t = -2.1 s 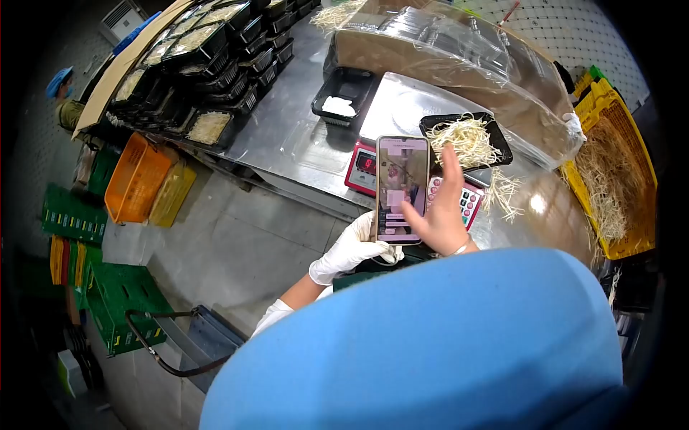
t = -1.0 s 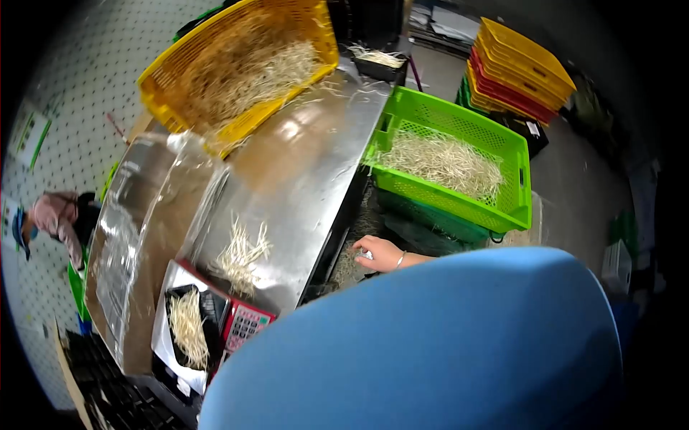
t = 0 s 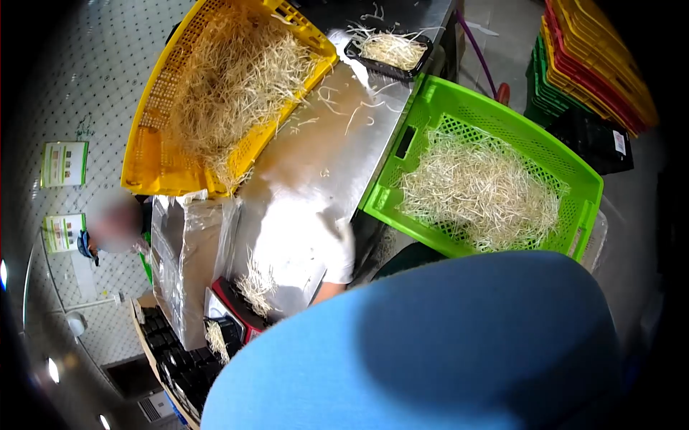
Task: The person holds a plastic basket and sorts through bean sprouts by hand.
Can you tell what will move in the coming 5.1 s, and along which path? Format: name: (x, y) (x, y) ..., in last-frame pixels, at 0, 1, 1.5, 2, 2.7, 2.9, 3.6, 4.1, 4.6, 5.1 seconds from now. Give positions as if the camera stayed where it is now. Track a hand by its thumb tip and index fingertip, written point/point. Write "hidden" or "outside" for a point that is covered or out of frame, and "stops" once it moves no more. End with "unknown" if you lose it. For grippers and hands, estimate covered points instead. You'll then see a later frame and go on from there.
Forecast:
bright green plastic basket of bean sprouts: (482, 181) (508, 200) (545, 197) (540, 190) (567, 207) (577, 179) (613, 182) (594, 180) (550, 198) (560, 211)
left hand: (347, 222)/(329, 209) (426, 156)/(417, 152) (443, 113)/(442, 136) (416, 122)/(419, 130) (483, 134)/(476, 151) (484, 98)/(481, 118) (521, 47)/(516, 66) (501, 34)/(488, 55) (488, 115)/(478, 130) (581, 150)/(566, 158)
right hand: (555, 275)/(562, 269) (568, 251)/(567, 259) (598, 272)/(586, 271) (598, 278)/(584, 276) (608, 311)/(595, 312) (619, 271)/(607, 275) unknown

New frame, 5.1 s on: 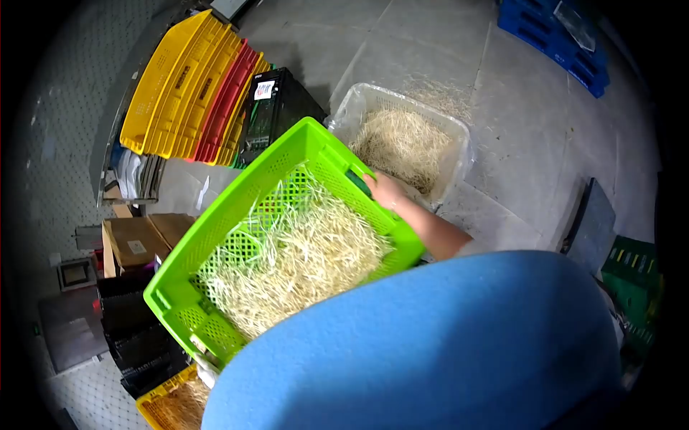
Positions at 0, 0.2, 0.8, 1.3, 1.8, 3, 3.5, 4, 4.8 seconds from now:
bright green plastic basket of bean sprouts: (286, 245) (282, 251) (289, 250) (271, 273) (296, 270) (311, 253) (321, 273) (301, 285) (269, 320)
left hand: (208, 245)/(226, 254) (208, 250)/(225, 257) (201, 249)/(218, 255) (215, 340)/(227, 339) (247, 322)/(260, 323) (232, 300)/(243, 306) (237, 321)/(249, 321) (262, 342)/(267, 342) (264, 342)/(269, 345)
right hand: (363, 177)/(374, 183) (356, 181)/(365, 186) (352, 173)/(363, 177) (368, 172)/(382, 176) (388, 157)/(411, 157) (437, 109)/(452, 119) (433, 130)/(453, 120) (374, 184)/(388, 177) (297, 316)/(283, 308)

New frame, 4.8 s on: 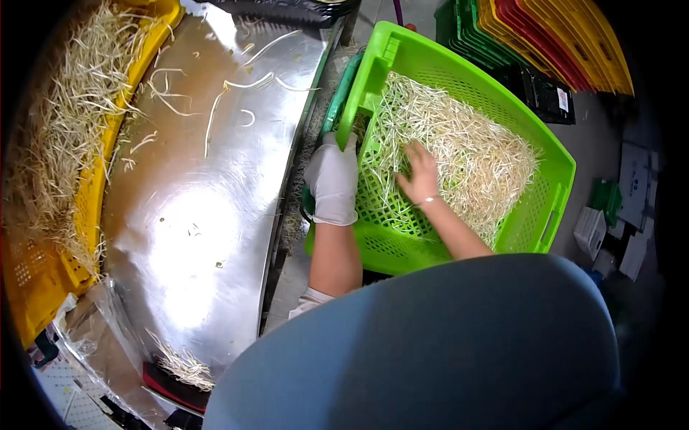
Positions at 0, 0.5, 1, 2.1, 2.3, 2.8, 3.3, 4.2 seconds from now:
bright green plastic basket of bean sprouts: (444, 159) (427, 148) (433, 157) (445, 164) (453, 165) (447, 160) (448, 163) (451, 167)
left hand: (352, 135)/(334, 142) (349, 142)/(336, 147) (350, 135)/(337, 142) (350, 135)/(335, 141) (360, 116)/(340, 117) (360, 109)/(346, 120) unknown
right hand: (400, 173)/(407, 147) (386, 160)/(395, 161) (529, 205)/(530, 204) (548, 224)/(551, 218) (461, 162)/(469, 143) (434, 210)/(436, 209) (433, 201)/(436, 203) (473, 227)/(467, 208)

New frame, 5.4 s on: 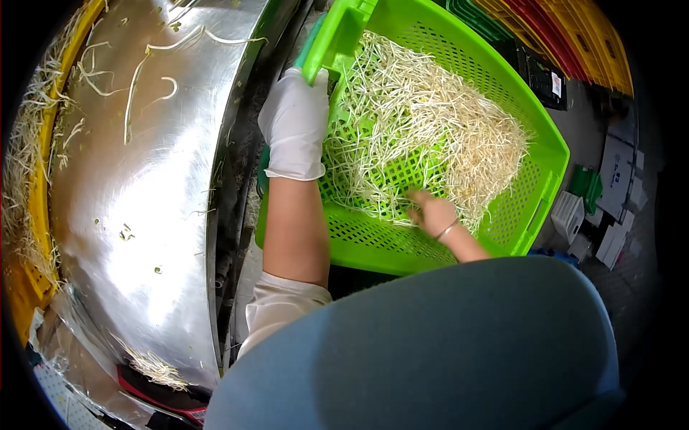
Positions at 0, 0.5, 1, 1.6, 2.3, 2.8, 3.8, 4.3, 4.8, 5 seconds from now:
right hand: (410, 213)/(408, 195) (421, 181)/(424, 182) (370, 182)/(364, 160) (488, 177)/(486, 171) (437, 234)/(439, 231) (457, 199)/(454, 179) (432, 142)/(429, 131) (430, 142)/(429, 139) (481, 159)/(482, 154) (563, 223)/(565, 226)

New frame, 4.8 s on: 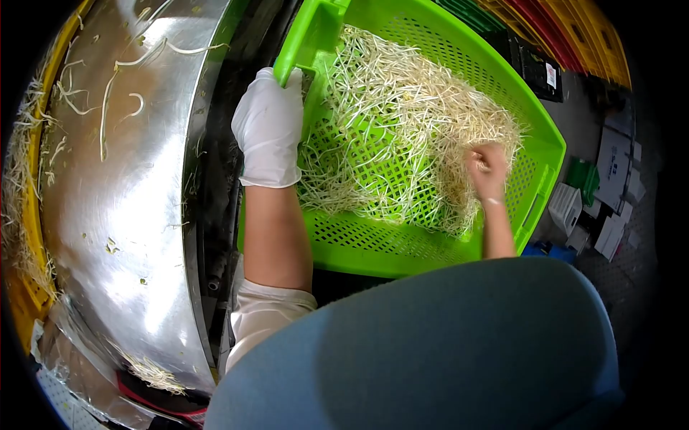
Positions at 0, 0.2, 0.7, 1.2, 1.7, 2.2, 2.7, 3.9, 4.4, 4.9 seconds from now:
bright green plastic basket of bean sprouts: (401, 135) (404, 134) (405, 132) (405, 124) (402, 128) (393, 127) (387, 119) (429, 139) (406, 132) (378, 129)
right hand: (470, 154)/(472, 149) (560, 218)/(561, 221) (418, 268)/(413, 258) (399, 135)/(409, 139) (550, 231)/(556, 232) (354, 127)/(352, 98) (356, 147)/(353, 117) (537, 228)/(550, 217) (547, 232)/(565, 225) (338, 123)/(339, 114)

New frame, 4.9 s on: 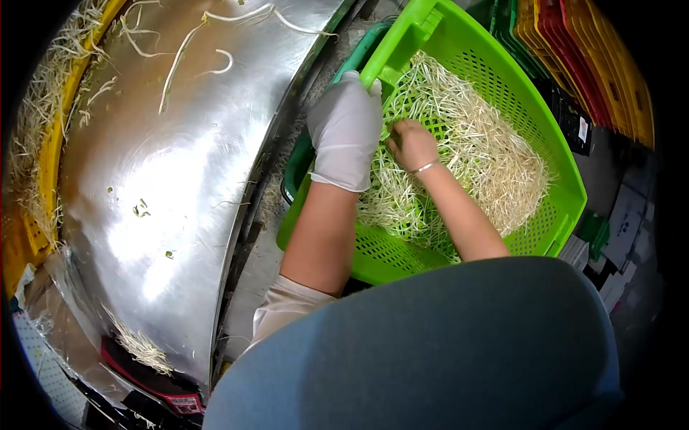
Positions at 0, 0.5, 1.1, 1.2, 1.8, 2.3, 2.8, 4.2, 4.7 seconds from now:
right hand: (391, 140)/(393, 132) (395, 141)/(396, 136) (552, 139)/(551, 134) (477, 152)/(475, 137) (395, 143)/(402, 145) (592, 237)/(590, 228) (408, 206)/(414, 200) (424, 213)/(424, 209) (411, 200)/(413, 198)

